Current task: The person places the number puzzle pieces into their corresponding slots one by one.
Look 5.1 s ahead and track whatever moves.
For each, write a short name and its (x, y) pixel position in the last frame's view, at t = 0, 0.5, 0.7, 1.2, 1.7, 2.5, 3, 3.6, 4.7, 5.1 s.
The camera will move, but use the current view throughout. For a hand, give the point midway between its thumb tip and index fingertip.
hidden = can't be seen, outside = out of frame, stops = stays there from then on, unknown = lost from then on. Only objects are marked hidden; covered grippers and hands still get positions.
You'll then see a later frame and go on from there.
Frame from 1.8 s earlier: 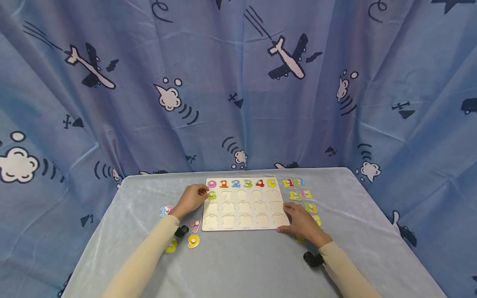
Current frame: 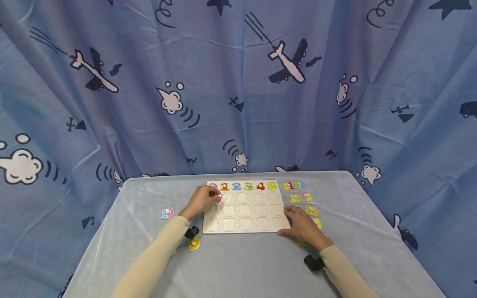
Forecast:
yellow number 8 puzzle piece: (172, 248) (172, 248) (172, 248) (172, 248) (172, 248) (172, 248) (172, 247) (173, 243) (231, 198) (240, 195)
left hand: (229, 196) (236, 194) (237, 195) (238, 195) (234, 193) (194, 219) (182, 243) (182, 242) (239, 197) (248, 194)

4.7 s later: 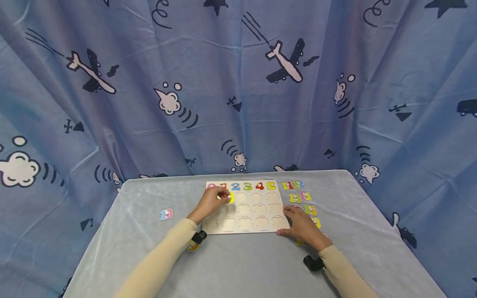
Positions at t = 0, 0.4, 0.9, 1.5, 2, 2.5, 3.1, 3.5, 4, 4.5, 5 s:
yellow number 8 puzzle piece: (230, 198) (239, 195) (242, 198) (242, 198) (242, 197) (242, 197) (242, 197) (242, 197) (242, 197) hidden hidden
orange number 9 puzzle piece: (193, 247) (193, 247) (193, 247) (193, 247) (193, 247) (193, 247) (193, 245) (196, 236) (215, 213) (245, 196) (253, 197)
left hand: (238, 197) (247, 194) (250, 197) (250, 195) (234, 206) (208, 228) (202, 242) (206, 237) (224, 214) (254, 197) (261, 197)

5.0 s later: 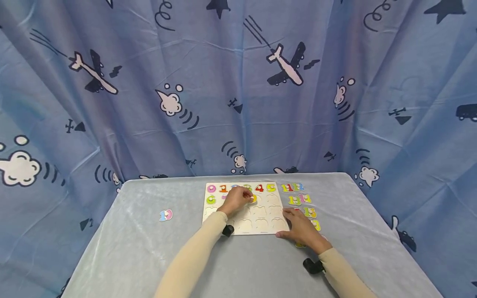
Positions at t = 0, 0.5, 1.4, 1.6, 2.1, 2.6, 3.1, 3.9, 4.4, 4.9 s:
left hand: (261, 198) (264, 199) (266, 199) (266, 199) (266, 199) (266, 199) (265, 200) (264, 201) (258, 195) (220, 197)

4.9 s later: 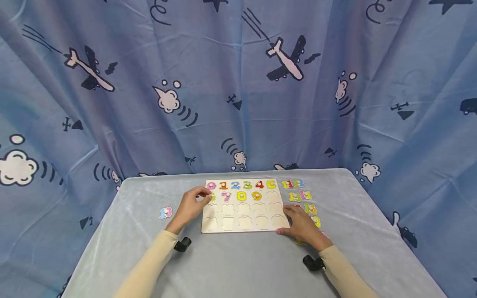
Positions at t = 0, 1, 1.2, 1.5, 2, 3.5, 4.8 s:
blue and pink number 10 puzzle piece: (165, 213) (167, 212) (167, 212) (169, 212) (206, 201) (274, 196) (272, 195)
left hand: (220, 195) (176, 211) (176, 211) (179, 210) (216, 200) (283, 195) (215, 218)

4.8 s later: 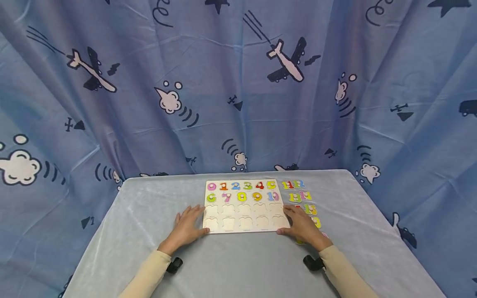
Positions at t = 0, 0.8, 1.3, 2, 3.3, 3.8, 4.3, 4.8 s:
yellow and red number 11 puzzle piece: (288, 185) (288, 185) (288, 185) (287, 185) (236, 197) (213, 210) stops
right hand: (288, 219) (297, 196) (295, 180) (294, 183) (243, 198) (223, 210) (220, 210) (225, 205)

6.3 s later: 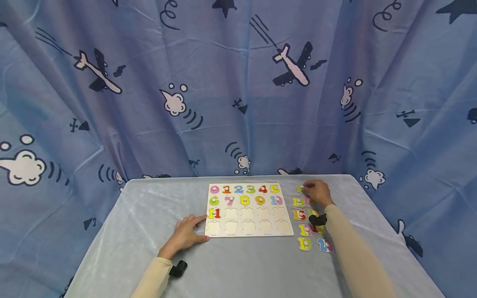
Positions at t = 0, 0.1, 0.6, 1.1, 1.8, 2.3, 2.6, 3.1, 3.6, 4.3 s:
green and blue number 12 puzzle piece: (302, 189) (302, 188) (302, 188) (288, 190) (246, 201) (232, 212) stops
right hand: (311, 187) (311, 187) (310, 186) (297, 188) (254, 202) (240, 212) (239, 212) (242, 209) (277, 195) (310, 197)

